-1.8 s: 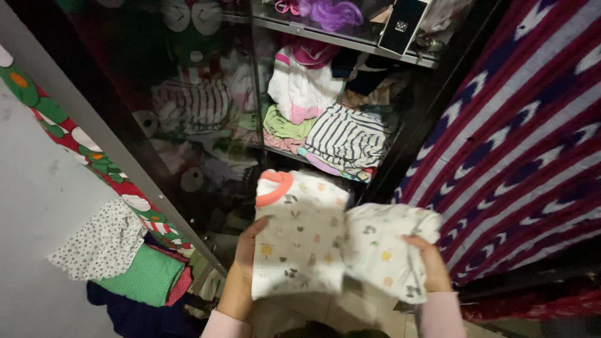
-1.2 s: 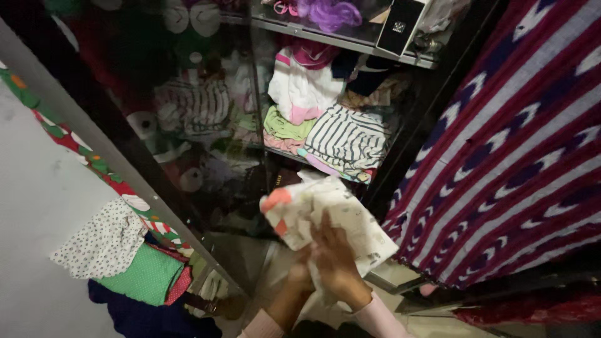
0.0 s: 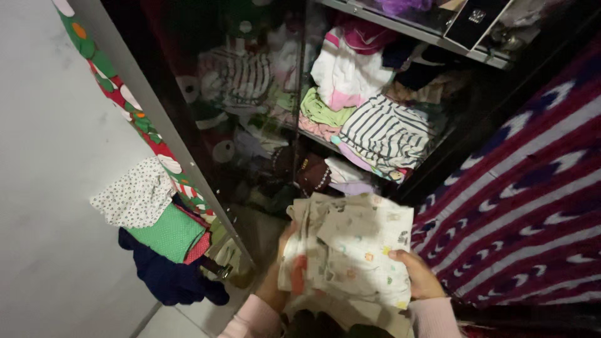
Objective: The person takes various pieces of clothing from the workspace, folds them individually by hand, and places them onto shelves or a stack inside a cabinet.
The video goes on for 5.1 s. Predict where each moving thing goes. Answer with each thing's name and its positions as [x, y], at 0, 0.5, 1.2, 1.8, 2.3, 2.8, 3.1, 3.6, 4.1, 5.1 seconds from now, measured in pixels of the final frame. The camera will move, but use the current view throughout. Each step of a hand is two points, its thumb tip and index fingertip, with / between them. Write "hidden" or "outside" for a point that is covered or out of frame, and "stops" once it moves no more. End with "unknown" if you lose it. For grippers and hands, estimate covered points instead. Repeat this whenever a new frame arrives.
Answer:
white printed shirt with orange collar: [324, 249] [317, 243] [193, 308] [146, 254] [139, 229] [128, 218] [124, 220] [119, 223] stops
left hand: [304, 242]/[312, 223] [321, 253]/[323, 237] outside/[153, 315] [76, 303]/[61, 300] [110, 254]/[97, 257] [107, 237]/[88, 217] [107, 246]/[88, 227] [189, 298]/[178, 269] [287, 298]/[280, 265] [315, 271]/[306, 244]
right hand: [392, 255]/[378, 245] [321, 281]/[339, 224] outside [140, 251]/[136, 214] [111, 221]/[101, 197] [115, 221]/[106, 193] [130, 239]/[120, 214] [192, 308]/[177, 270] [291, 289]/[286, 259] [349, 270]/[349, 247]

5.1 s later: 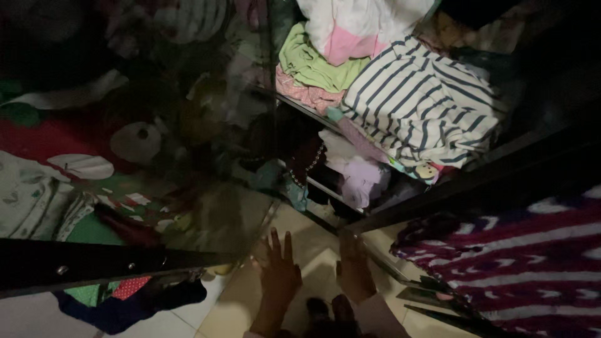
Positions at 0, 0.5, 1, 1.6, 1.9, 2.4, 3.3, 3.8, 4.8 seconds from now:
small plain white garment: [340, 147] [340, 147] [340, 147] [340, 147] [340, 147] [340, 147] [340, 147] [338, 171] [311, 205]
brown garment with white trim: [305, 158] [305, 158] [305, 158] [305, 158] [305, 158] [301, 166] [308, 162] [303, 166] [291, 179]
left hand: [296, 267]/[286, 234] [293, 255]/[284, 226] [322, 227]/[318, 200] [321, 202]/[320, 176] [319, 205]/[317, 178] [321, 186]/[319, 169] [306, 176]/[311, 162] [306, 188]/[305, 166] [298, 203]/[293, 184]
right hand: [341, 263]/[343, 235] [321, 230]/[329, 202] [340, 230]/[349, 204] [334, 206]/[341, 179] [356, 173]/[361, 163] [350, 179]/[361, 169] [355, 179]/[358, 163] [356, 178]/[360, 172] [329, 222]/[329, 206]

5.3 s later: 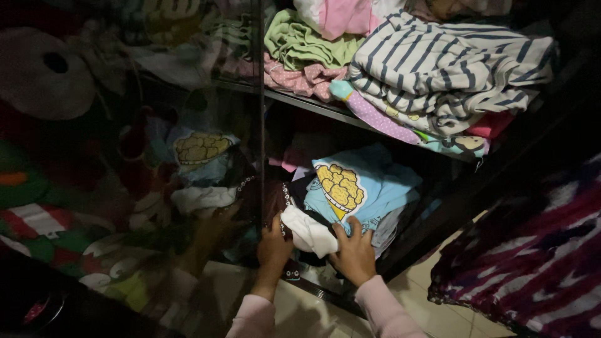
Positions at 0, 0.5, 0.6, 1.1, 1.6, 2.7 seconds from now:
light blue shirt with yellow print: [362, 191] [365, 192] [365, 192] [365, 192] [370, 188] [345, 178]
small plain white garment: [309, 232] [318, 232] [318, 232] [325, 232] [330, 232] [331, 223]
brown garment with white trim: [274, 207] [278, 202] [278, 200] [285, 197] [291, 197] [292, 193]
left hand: [291, 237]/[280, 212] [293, 232]/[284, 204] [290, 241]/[293, 206] [294, 229]/[311, 199] [302, 230]/[319, 197] [310, 218]/[319, 198]
right hand: [333, 254]/[332, 222] [367, 258]/[360, 255] [365, 248]/[353, 245] [367, 230]/[362, 227] [350, 234]/[369, 215] [366, 215]/[372, 206]

